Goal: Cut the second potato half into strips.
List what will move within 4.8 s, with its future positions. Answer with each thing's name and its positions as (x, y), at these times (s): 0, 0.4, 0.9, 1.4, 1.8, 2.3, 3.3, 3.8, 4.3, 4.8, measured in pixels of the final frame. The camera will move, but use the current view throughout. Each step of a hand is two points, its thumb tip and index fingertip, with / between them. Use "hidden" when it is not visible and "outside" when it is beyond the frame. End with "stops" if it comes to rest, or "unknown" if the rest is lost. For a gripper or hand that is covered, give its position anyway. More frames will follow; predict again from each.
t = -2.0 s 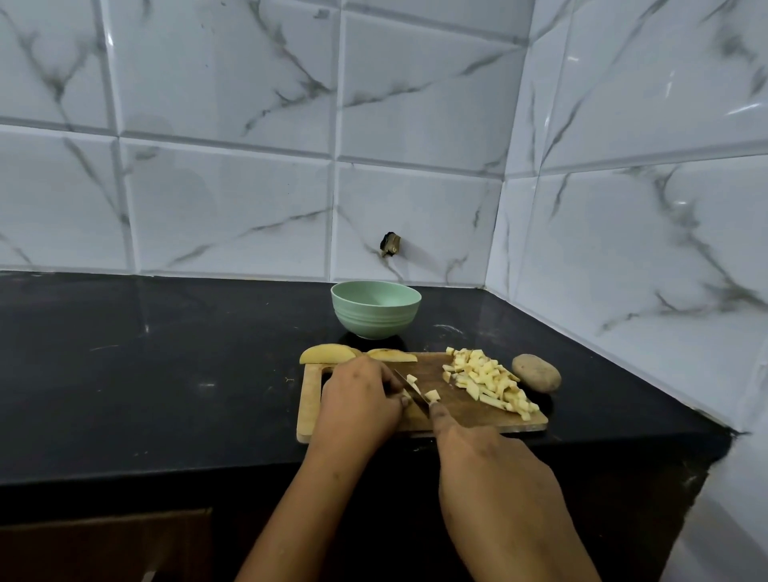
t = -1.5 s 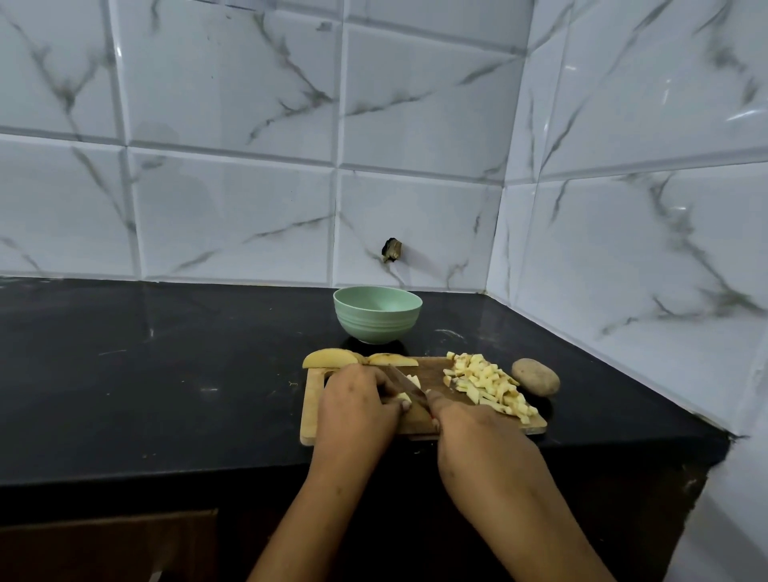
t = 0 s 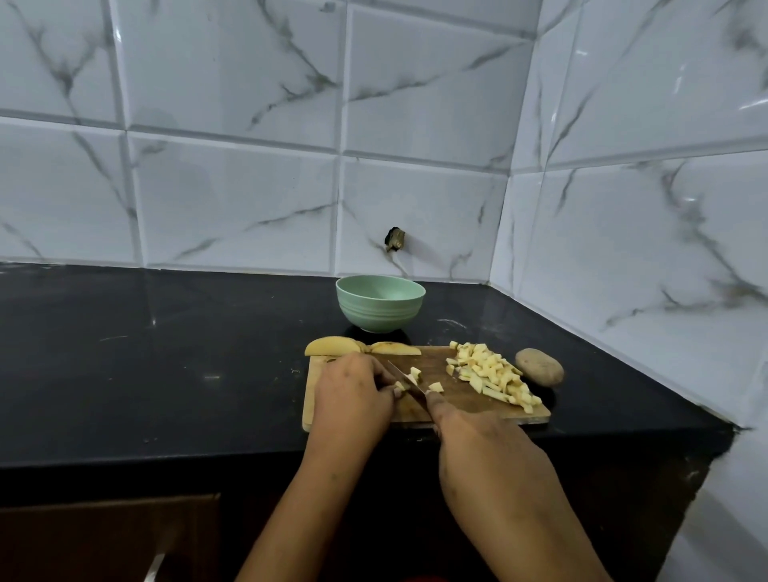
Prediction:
red-handled knife: (410, 386) (406, 390) (405, 387) (399, 386) (388, 381) (397, 386) (475, 379) (451, 385) (447, 405) (446, 388)
left hand: (398, 372)/(399, 370) (394, 374)/(395, 369) (393, 375)/(397, 370) (388, 374)/(392, 371) (382, 380)/(388, 379) (386, 377)/(393, 376) (413, 368)/(423, 371) (374, 346)/(398, 336) (375, 349)/(402, 340) (379, 350)/(405, 345)
right hand: (445, 419)/(421, 356) (432, 427)/(410, 358) (445, 434)/(417, 357) (433, 417)/(406, 354) (421, 411)/(400, 360) (431, 422)/(406, 370) (503, 379)/(476, 371) (472, 387)/(453, 369) (469, 404)/(445, 384) (472, 391)/(449, 371)

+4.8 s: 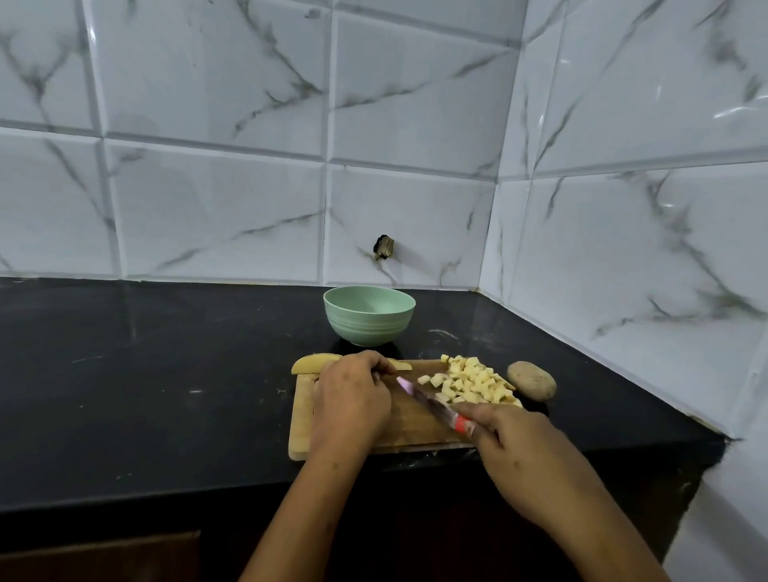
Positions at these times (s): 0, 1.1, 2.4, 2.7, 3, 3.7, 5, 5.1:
red-handled knife: (438, 408) (464, 396) (454, 395) (438, 404) (444, 403) (447, 396) (433, 397) (433, 405)
potato wedge: hidden (398, 375) (389, 398) (398, 399) (403, 401) (403, 399) (421, 404) (418, 405)
left hand: (368, 368)/(395, 362) (399, 358)/(404, 356) (384, 371)/(390, 371) (398, 402)/(397, 392) (387, 383)/(405, 369) (414, 386)/(389, 381) (425, 396)/(423, 386) (424, 396)/(422, 386)
right hand: (464, 412)/(440, 390) (494, 399)/(470, 385) (485, 393)/(461, 370) (471, 415)/(446, 376) (475, 417)/(451, 384) (469, 404)/(454, 367) (472, 438)/(449, 368) (470, 446)/(448, 372)

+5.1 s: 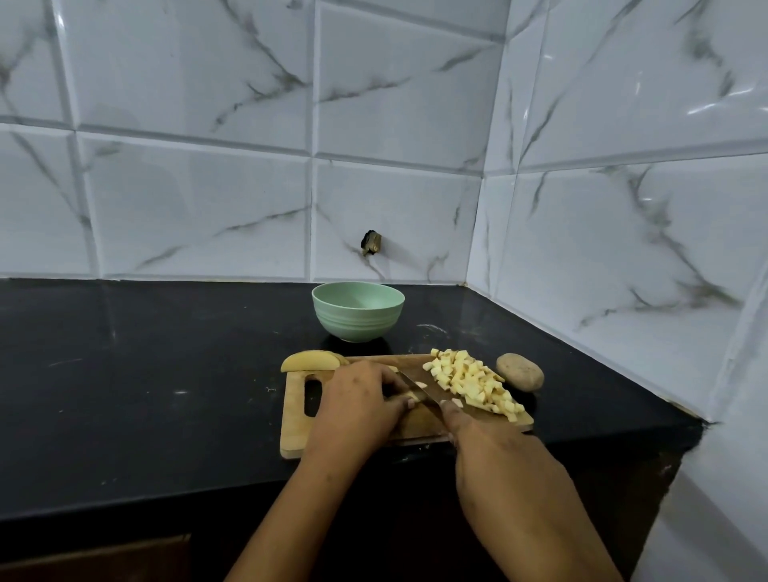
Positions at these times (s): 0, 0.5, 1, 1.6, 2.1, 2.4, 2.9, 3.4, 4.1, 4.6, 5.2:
red-handled knife: (425, 398) (417, 397) (412, 397) (408, 397) (404, 398) (400, 391) (408, 405) (399, 400) (394, 399) (382, 390) (392, 403)
potato wedge: (409, 400) (406, 400) (403, 403) (400, 400) (397, 402) (396, 401) (394, 402) (390, 402) (386, 403) stops
left hand: (415, 390)/(413, 380) (410, 389)/(410, 377) (408, 389)/(404, 385) (401, 388)/(405, 380) (398, 388)/(401, 382) (397, 390)/(400, 380) (393, 389)/(397, 379) (392, 389)/(390, 381) (386, 390)/(391, 387) (381, 389)/(388, 391) (379, 388)/(380, 388)
right hand: (461, 438)/(439, 366) (456, 452)/(433, 372) (446, 451)/(425, 373) (439, 450)/(420, 374) (432, 441)/(417, 372) (430, 427)/(412, 372) (440, 461)/(419, 378) (436, 433)/(412, 367) (427, 429)/(404, 365) (416, 421)/(392, 366) (423, 428)/(406, 364)

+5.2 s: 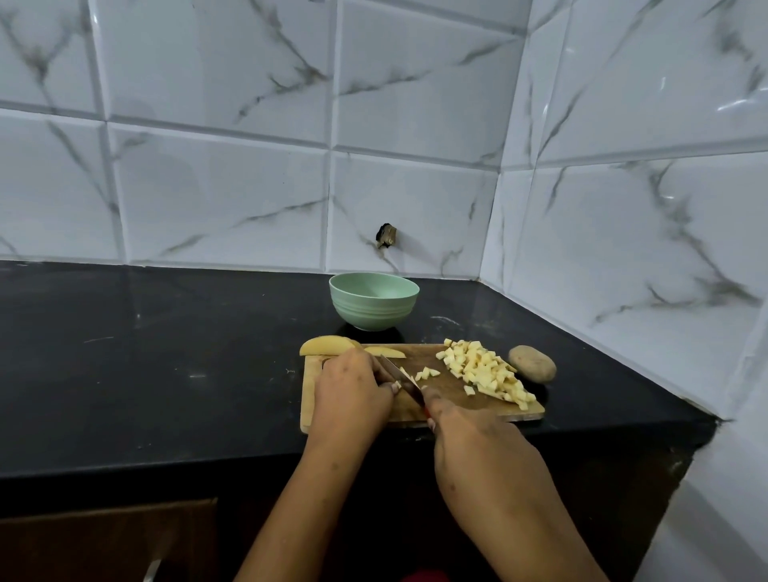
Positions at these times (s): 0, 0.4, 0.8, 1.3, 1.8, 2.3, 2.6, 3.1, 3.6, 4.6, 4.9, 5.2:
red-handled knife: (408, 385) (403, 382) (401, 381) (402, 385) (404, 389) (450, 379) (437, 390) (452, 368) (452, 381) (445, 374) stops
thin potato slice: (385, 352) (385, 352) (385, 352) (385, 352) (385, 352) (385, 352) (385, 352) (385, 352) (385, 352) (426, 365) (427, 368) (414, 372)
left hand: (395, 372)/(395, 373) (391, 372)/(397, 374) (382, 367)/(389, 368) (380, 368)/(392, 371) (377, 365)/(379, 373) (403, 374)/(426, 373) (372, 361)/(400, 354) (378, 361)/(401, 356) (371, 355)/(392, 341) (415, 358)/(419, 352) (419, 361)/(423, 355) (385, 358)/(415, 346)
right hand: (437, 410)/(422, 348) (428, 408)/(410, 354) (443, 427)/(412, 353) (435, 409)/(413, 350) (446, 429)/(417, 368) (477, 383)/(454, 358) (470, 401)/(444, 387) (476, 373)/(456, 361) (477, 388)/(455, 363) (469, 380)/(456, 345) (462, 388)/(452, 352) (466, 386)/(456, 346)

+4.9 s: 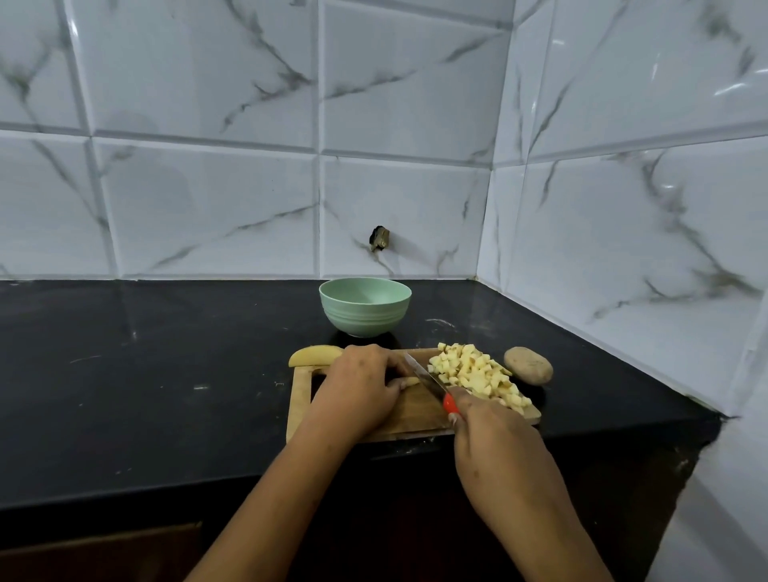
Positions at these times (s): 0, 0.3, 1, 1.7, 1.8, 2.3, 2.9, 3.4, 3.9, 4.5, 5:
red-handled knife: (431, 383) (430, 384) (410, 388) (396, 379) (400, 390) (429, 384) (423, 397) (443, 389) (428, 383) (439, 391) (428, 391)
thin potato slice: (406, 383) (392, 388) (399, 394) (393, 387) (392, 396) (395, 388) (393, 389) (392, 387) (397, 384) (417, 384) (407, 389)
left hand: (409, 369)/(414, 362) (374, 367)/(404, 353) (401, 384)/(402, 369) (395, 381)/(397, 371) (390, 380)/(394, 367) (402, 377)/(397, 374) (408, 386)/(399, 358) (375, 374)/(386, 366) (365, 356)/(396, 365) (406, 375)/(411, 374) (406, 376)/(411, 373)
right hand: (452, 396)/(442, 359) (456, 395)/(445, 353) (423, 408)/(416, 360) (410, 411)/(400, 381) (416, 425)/(404, 375) (449, 389)/(433, 363) (441, 404)/(426, 389) (458, 401)/(442, 383) (456, 394)/(438, 354) (468, 402)/(449, 352) (459, 413)/(442, 351)

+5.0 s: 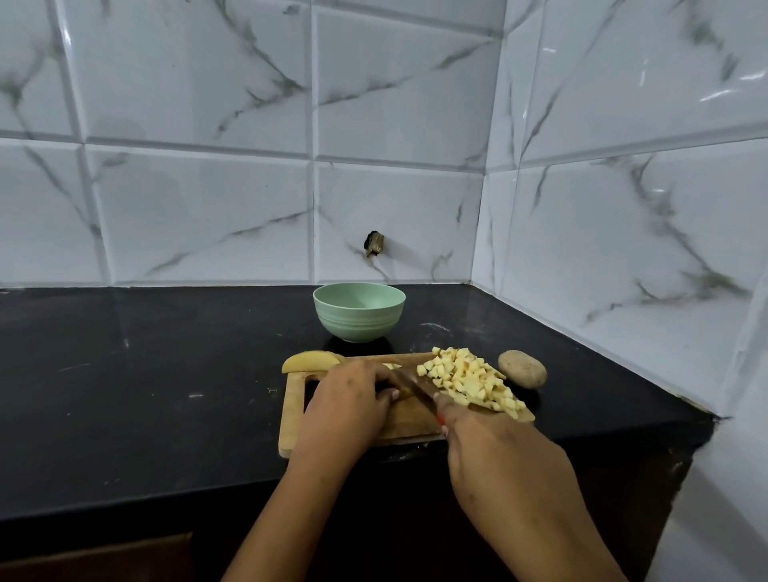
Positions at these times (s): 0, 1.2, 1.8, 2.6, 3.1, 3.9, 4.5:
red-handled knife: (422, 395) (402, 389) (393, 389) (384, 394) (381, 396) (380, 400) (447, 391)
left hand: (400, 380)/(405, 377) (395, 382)/(396, 385) (390, 379)/(387, 380) (376, 382)/(382, 381) (368, 379)/(374, 378) (366, 377)/(370, 379) (391, 367)/(393, 361)
right hand: (454, 417)/(435, 355) (434, 422)/(413, 358) (426, 418)/(406, 365) (410, 436)/(393, 372) (410, 438)/(391, 370) (410, 428)/(388, 386) (469, 399)/(453, 380)

